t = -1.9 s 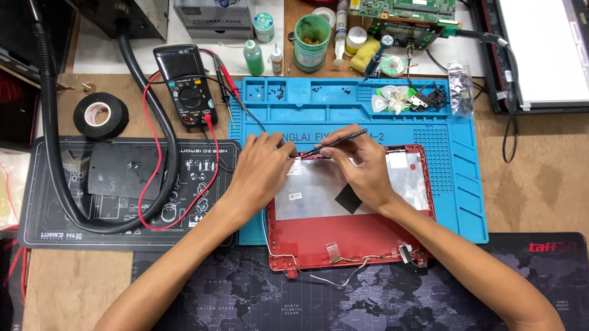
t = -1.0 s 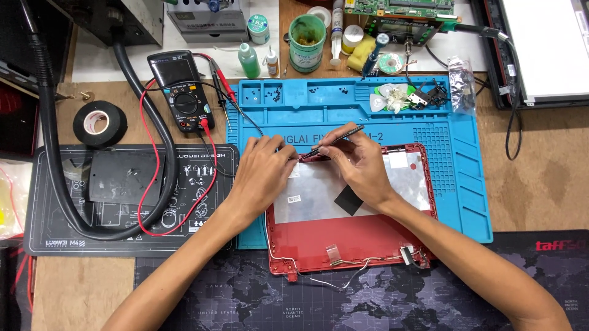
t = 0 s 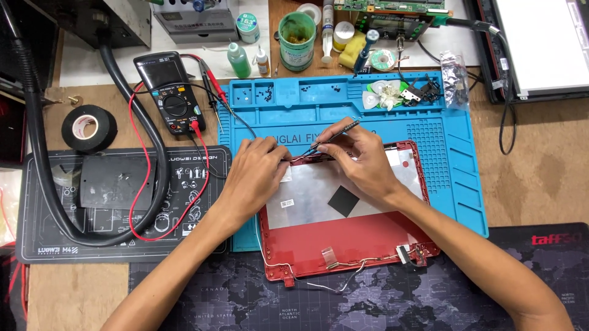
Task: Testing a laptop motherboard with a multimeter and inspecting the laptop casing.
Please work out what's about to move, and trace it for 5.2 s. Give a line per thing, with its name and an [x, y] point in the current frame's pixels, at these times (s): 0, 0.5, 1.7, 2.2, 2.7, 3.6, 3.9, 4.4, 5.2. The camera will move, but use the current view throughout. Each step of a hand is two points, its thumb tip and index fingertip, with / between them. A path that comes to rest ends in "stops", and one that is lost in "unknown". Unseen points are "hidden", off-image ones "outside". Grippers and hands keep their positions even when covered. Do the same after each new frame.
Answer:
red laptop lid casing: [343, 212] [345, 212] [344, 212] [343, 213] [342, 212] [315, 199] [309, 188] [324, 199] [316, 215]
black tweezers: [329, 140] [335, 137] [352, 136] [367, 126] [420, 136] [414, 117] [402, 119] [369, 128] [337, 106]
left hand: [286, 163]/[288, 162] [290, 164]/[292, 157] [303, 158]/[305, 158] [309, 160]/[311, 152] [342, 173]/[346, 146] [328, 137]/[325, 139] [260, 136]/[259, 137] [250, 151]/[247, 138] [262, 158]/[265, 156]
right hand: [322, 145]/[320, 139] [325, 142]/[325, 140] [342, 141]/[341, 137] [358, 127]/[360, 123] [421, 148]/[417, 144] [385, 122]/[381, 111] [381, 121]/[380, 105] [346, 144]/[341, 123] [335, 114]/[325, 117]

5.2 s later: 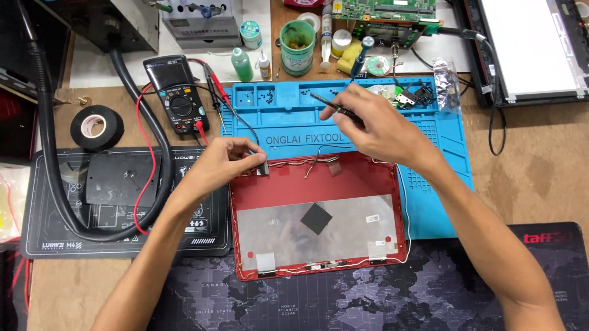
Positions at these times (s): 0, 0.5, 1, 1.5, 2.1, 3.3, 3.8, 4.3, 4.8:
red laptop lid casing: [317, 213] [319, 211] [316, 209] [318, 205] [319, 203] [334, 194] [346, 193] [300, 229] [302, 230]
black tweezers: [337, 108] [351, 132] [358, 139] [359, 146] [371, 140] [343, 143] [366, 119] [370, 117] [352, 139]
left hand: [265, 158]/[268, 156] [279, 170]/[270, 160] [277, 161]/[266, 158] [284, 160]/[276, 157] [286, 159]/[280, 154] [277, 151]/[288, 115] [290, 140]/[297, 121] [294, 147]/[301, 141] [299, 147]/[307, 136]
right hand: [335, 115]/[326, 118] [339, 142]/[339, 128] [342, 144]/[347, 137] [343, 148]/[348, 145] [348, 140]/[357, 137] [325, 141]/[329, 143] [352, 123]/[358, 117] [359, 119]/[364, 113] [335, 145]/[342, 137]

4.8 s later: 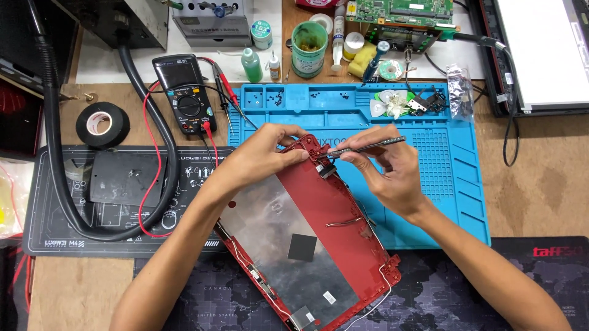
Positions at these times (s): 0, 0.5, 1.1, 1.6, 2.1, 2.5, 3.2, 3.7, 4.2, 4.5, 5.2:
red laptop lid casing: [306, 237] [307, 238] [309, 239] [310, 239] [313, 239] [314, 238] [315, 240] [316, 241] [323, 241] [323, 238] [325, 236]
black tweezers: [363, 147] [361, 152] [370, 148] [363, 155] [364, 152] [400, 133] [364, 147] [365, 149] [375, 135] [381, 127] [358, 136]
left hand: [307, 152]/[315, 141] [309, 154]/[318, 141] [312, 155]/[324, 144] [309, 152]/[326, 144] [308, 152]/[330, 140] [306, 154]/[326, 141] [311, 153]/[329, 145] [311, 153]/[330, 148] [313, 165]/[328, 151] [306, 164]/[317, 157] [308, 168]/[308, 165]
right hand: [345, 152]/[352, 145] [343, 155]/[348, 153] [355, 148]/[360, 148] [345, 154]/[349, 153] [347, 150]/[351, 151] [375, 131]/[384, 128] [344, 148]/[351, 144] [346, 147]/[352, 147] [363, 132]/[365, 133] [362, 129]/[369, 126] [352, 135]/[356, 133]

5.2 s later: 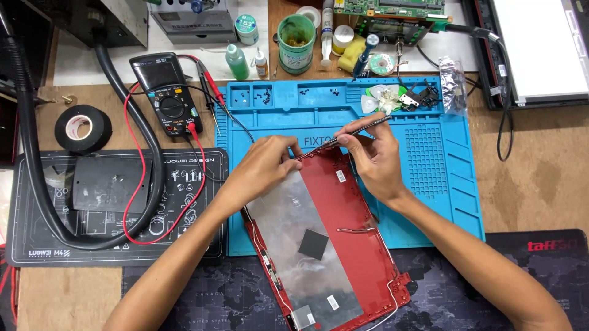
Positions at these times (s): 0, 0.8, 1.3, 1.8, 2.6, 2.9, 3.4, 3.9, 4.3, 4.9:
black tweezers: [350, 134] [351, 137] [337, 138] [320, 150] [320, 148] [318, 154] [326, 137] [352, 115] [357, 133] [359, 146]
left hand: [300, 167]/[300, 165] [299, 163]/[300, 163] [282, 152]/[289, 150] [281, 166]/[285, 164] [280, 166]/[284, 164] [280, 165]/[285, 164] [280, 165]/[285, 165] [278, 164]/[284, 163] [275, 170]/[282, 165] [312, 181]/[299, 155]
right hand: [344, 133]/[348, 131] [339, 136]/[345, 137] [328, 141]/[333, 136] [311, 150]/[315, 147] [314, 149]/[317, 146] [308, 155]/[311, 152] [319, 135]/[321, 134] [344, 118]/[332, 119] [362, 153]/[361, 134] [373, 154]/[366, 153]

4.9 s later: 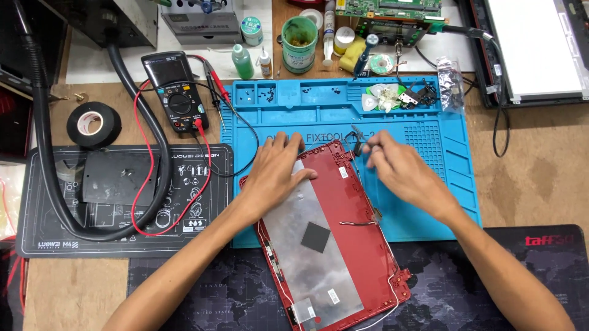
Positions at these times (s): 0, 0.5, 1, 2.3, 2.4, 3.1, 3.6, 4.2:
red laptop lid casing: [323, 233] [340, 227] [369, 126] [355, 101] [358, 101] [368, 96] [358, 81] [359, 82]
black tweezers: [360, 141] [440, 108] [478, 102] [338, 150] [339, 149] [349, 147] [351, 145] [345, 151]
left hand: [314, 175]/[302, 150] [311, 155]/[309, 156] [288, 138]/[286, 106] [291, 143]/[281, 112] [292, 144]/[282, 111] [298, 138]/[286, 105] [284, 128]/[268, 92] [285, 129]/[270, 92]
right hand: [373, 149]/[367, 149] [430, 110]/[412, 112] [442, 123]/[451, 104] [318, 157]/[327, 147] [319, 157]/[327, 147] [329, 153]/[338, 147] [331, 153]/[342, 143] [325, 160]/[336, 151]

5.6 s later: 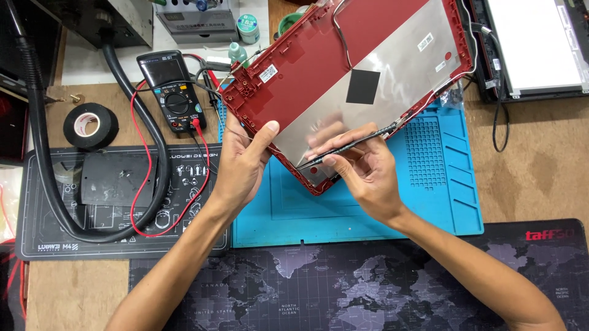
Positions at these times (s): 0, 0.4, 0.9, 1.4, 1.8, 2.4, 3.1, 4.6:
red laptop lid casing: [349, 74] [349, 71] [337, 64] [330, 58] [329, 56] [326, 54] [313, 49] [362, 138]
left hand: [276, 121]/[256, 84] [275, 120]/[257, 86] [265, 112]/[240, 72] [255, 108]/[227, 68] [254, 107]/[222, 66] [249, 105]/[217, 63] [237, 100]/[208, 64] [309, 99]/[310, 98]
right hand: [324, 155]/[335, 144] [332, 148]/[341, 141] [329, 153]/[338, 144] [325, 155]/[335, 142] [325, 159]/[337, 149] [332, 153]/[344, 143] [328, 156]/[337, 143] [341, 158]/[347, 146]

